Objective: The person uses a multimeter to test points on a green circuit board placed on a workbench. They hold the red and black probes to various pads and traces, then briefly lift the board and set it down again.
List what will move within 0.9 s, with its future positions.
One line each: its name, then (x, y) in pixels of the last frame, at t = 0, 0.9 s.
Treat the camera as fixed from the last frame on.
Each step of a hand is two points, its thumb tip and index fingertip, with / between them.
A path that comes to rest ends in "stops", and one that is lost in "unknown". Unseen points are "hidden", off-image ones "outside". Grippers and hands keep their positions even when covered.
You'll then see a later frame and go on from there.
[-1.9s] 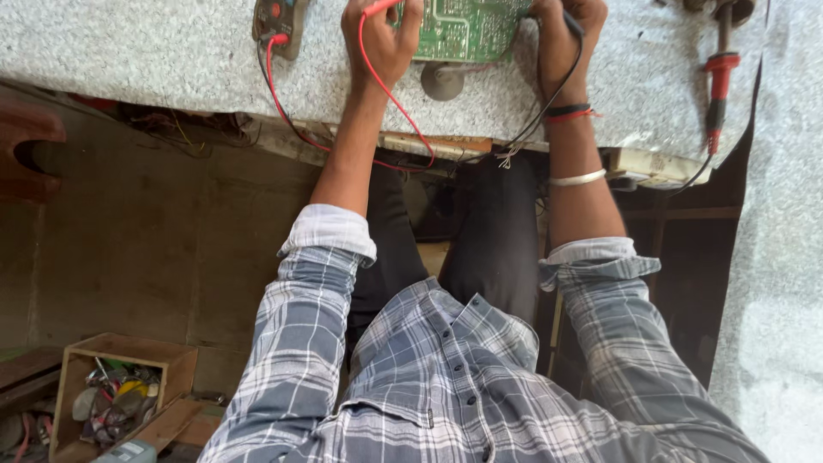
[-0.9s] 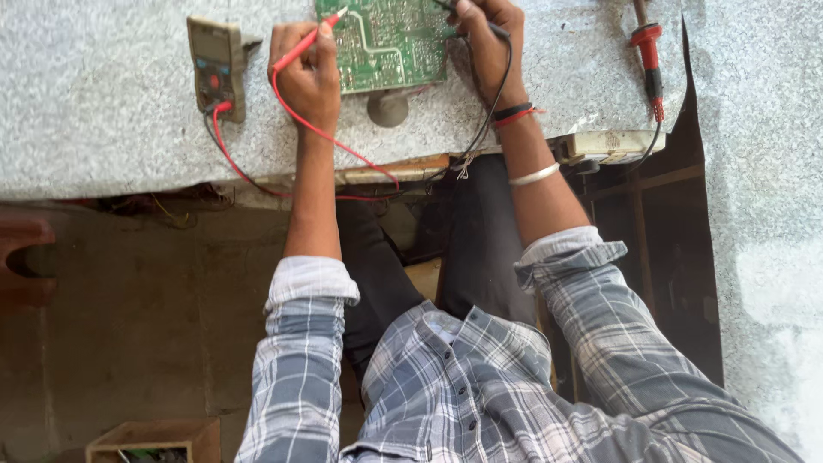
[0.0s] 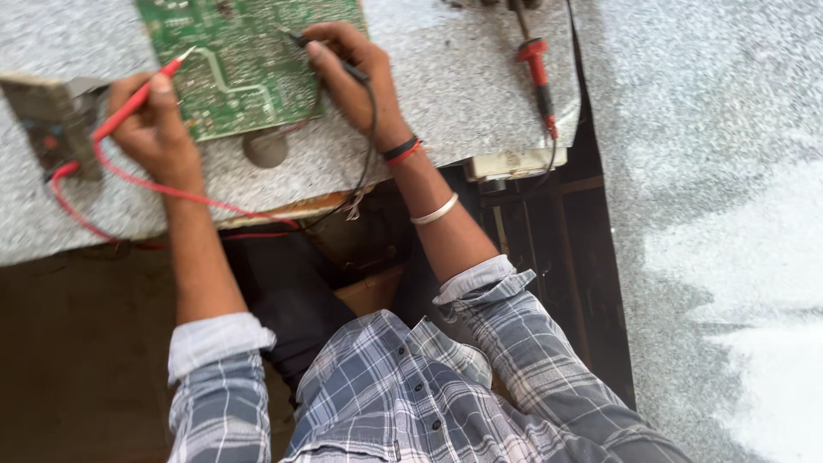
red multimeter probe: (139, 98) (202, 83)
black multimeter probe: (327, 57) (378, 37)
left hand: (152, 53)/(157, 66) (218, 53)/(224, 56)
right hand: (306, 41)/(300, 28) (362, 16)/(355, 11)

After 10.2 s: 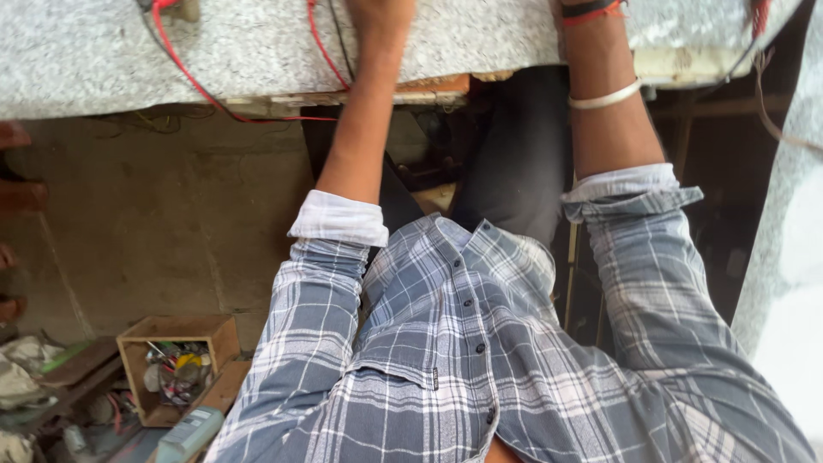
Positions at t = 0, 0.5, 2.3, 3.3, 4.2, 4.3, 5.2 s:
black power adapter with cable: hidden hidden hidden (765, 185) (363, 144) (330, 155) (434, 189)
wooden drawer of electronic parts: hidden (598, 177) (640, 215) stops

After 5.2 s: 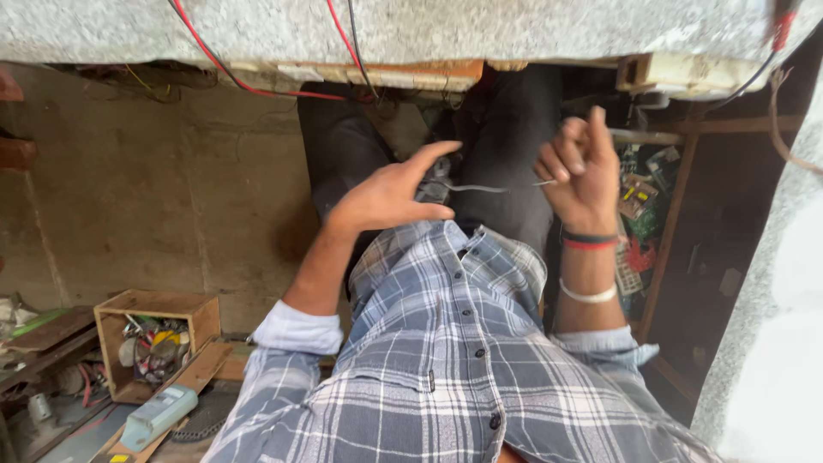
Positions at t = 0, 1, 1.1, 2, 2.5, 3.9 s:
black power adapter with cable: (436, 180) (277, 157) (310, 165) (445, 133) (438, 124) (432, 105)
left hand: (448, 215)/(453, 141) (268, 148)/(274, 128) (305, 163)/(310, 140) (423, 123)/(448, 131) (408, 118)/(447, 127) (530, 117)/(531, 103)
right hand: (611, 106)/(578, 139) outside outside/(793, 180) (492, 141)/(491, 121) (574, 114)/(571, 78) (526, 133)/(550, 108)

